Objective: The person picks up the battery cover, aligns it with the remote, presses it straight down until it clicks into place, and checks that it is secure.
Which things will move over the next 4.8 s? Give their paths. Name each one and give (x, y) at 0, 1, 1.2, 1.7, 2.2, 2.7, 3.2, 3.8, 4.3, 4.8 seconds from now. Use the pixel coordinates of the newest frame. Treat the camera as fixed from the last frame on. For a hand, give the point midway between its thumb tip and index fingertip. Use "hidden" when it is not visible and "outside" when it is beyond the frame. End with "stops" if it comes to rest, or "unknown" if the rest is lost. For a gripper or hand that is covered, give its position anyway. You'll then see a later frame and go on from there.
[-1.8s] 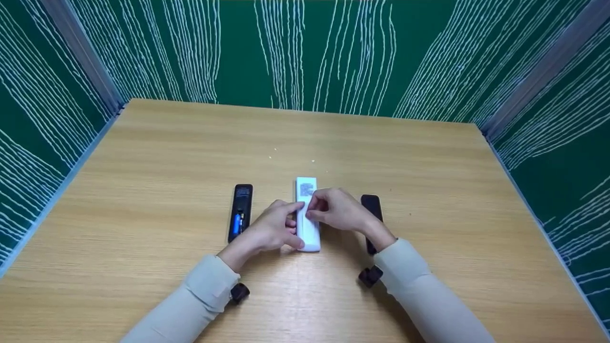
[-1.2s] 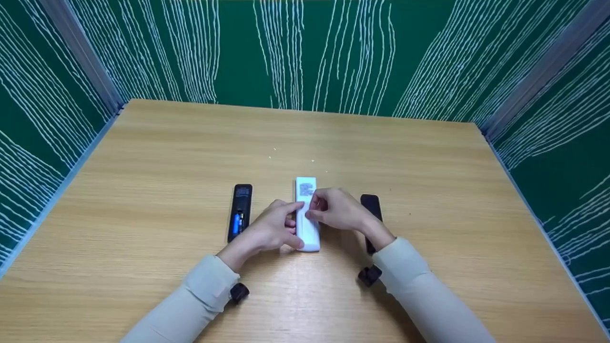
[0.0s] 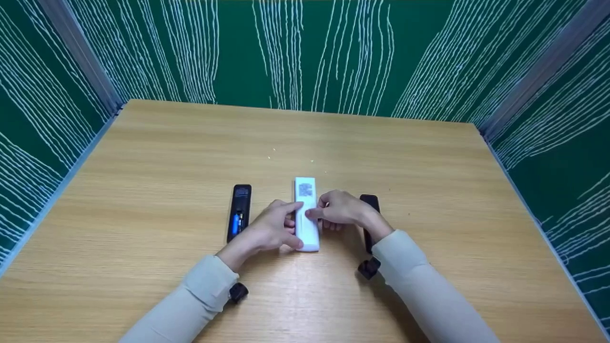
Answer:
right hand: (325, 216) (325, 217) (325, 217) (325, 217) (325, 217) (327, 216) (329, 218) (328, 224) (328, 230) (329, 232)

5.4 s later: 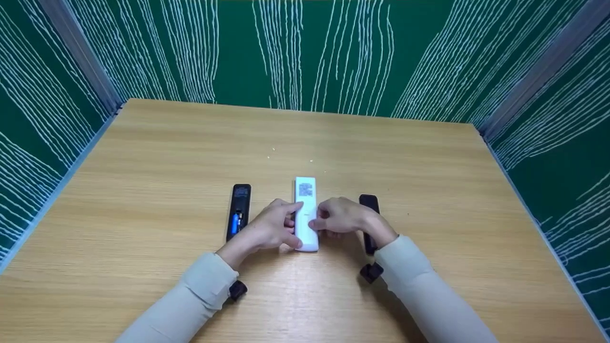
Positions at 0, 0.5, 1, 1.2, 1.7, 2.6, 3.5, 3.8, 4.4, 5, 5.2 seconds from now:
left hand: (313, 222) (313, 222) (313, 222) (313, 222) (313, 221) (313, 222) (313, 222) (310, 218) (281, 196) (251, 203) (246, 208)
right hand: (328, 226) (328, 219) (327, 222) (328, 226) (328, 232) (328, 228) (328, 220) (330, 213) (325, 201) (307, 191) (300, 192)

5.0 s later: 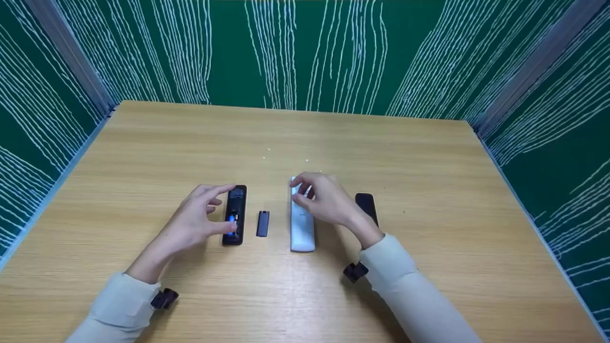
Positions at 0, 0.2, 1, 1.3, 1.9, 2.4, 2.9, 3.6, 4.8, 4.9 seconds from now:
small black battery cover: (263, 224) (263, 224) (263, 224) (263, 224) (263, 224) (263, 225) (263, 224) (252, 219) (238, 215) (238, 215)
left hand: (247, 204) (242, 209) (243, 216) stops
right hand: (304, 191) (297, 191) (277, 202) (276, 204) (275, 209) (275, 212) (276, 212) (266, 205) (253, 200) (253, 200)

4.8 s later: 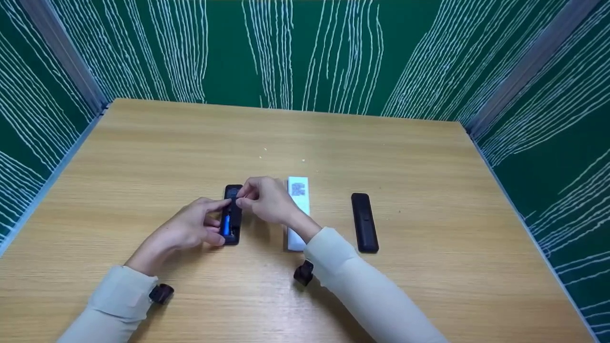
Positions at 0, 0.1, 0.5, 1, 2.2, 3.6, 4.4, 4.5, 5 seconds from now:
right hand: (250, 199) (250, 200) (246, 206) (244, 208) (243, 211) (248, 211) stops

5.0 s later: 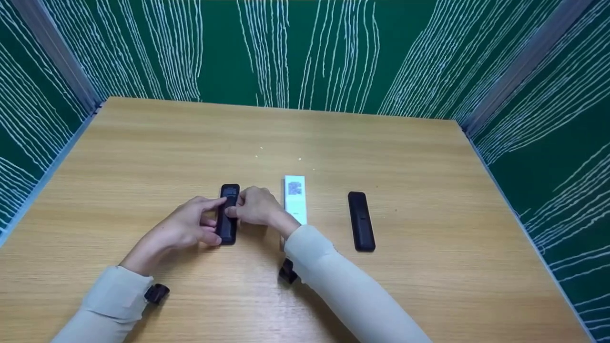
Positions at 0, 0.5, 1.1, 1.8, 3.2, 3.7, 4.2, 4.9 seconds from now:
right hand: (245, 211) (248, 211) (249, 211) (247, 217) stops

